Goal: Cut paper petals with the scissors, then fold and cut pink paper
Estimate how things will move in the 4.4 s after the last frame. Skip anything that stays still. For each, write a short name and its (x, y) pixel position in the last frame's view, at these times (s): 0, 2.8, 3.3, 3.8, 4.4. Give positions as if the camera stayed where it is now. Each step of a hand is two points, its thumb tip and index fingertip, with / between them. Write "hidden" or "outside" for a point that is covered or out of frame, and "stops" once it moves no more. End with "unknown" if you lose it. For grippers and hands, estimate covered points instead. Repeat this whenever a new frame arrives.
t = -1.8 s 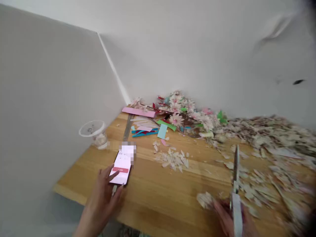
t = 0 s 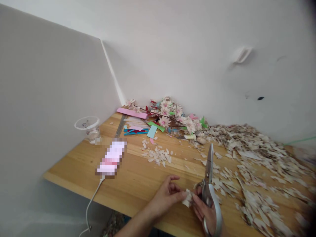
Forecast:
large silver scissors: (208, 186) (224, 204) (229, 206) (234, 208) (246, 207)
whitish paper petal piece: (188, 198) (220, 170) (223, 174) (215, 185) (212, 206)
left hand: (189, 195)/(180, 179) (215, 173)/(213, 169) (219, 177)/(218, 174) (217, 186)/(200, 176) (218, 206)/(201, 192)
right hand: (193, 191)/(196, 193) (236, 227)/(213, 214) unknown

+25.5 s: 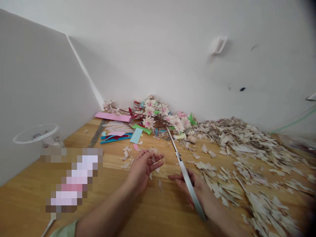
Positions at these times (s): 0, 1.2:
large silver scissors: (182, 165) (189, 162)
whitish paper petal piece: (154, 160) (175, 172)
left hand: (156, 152)/(152, 155) (176, 170)/(167, 160)

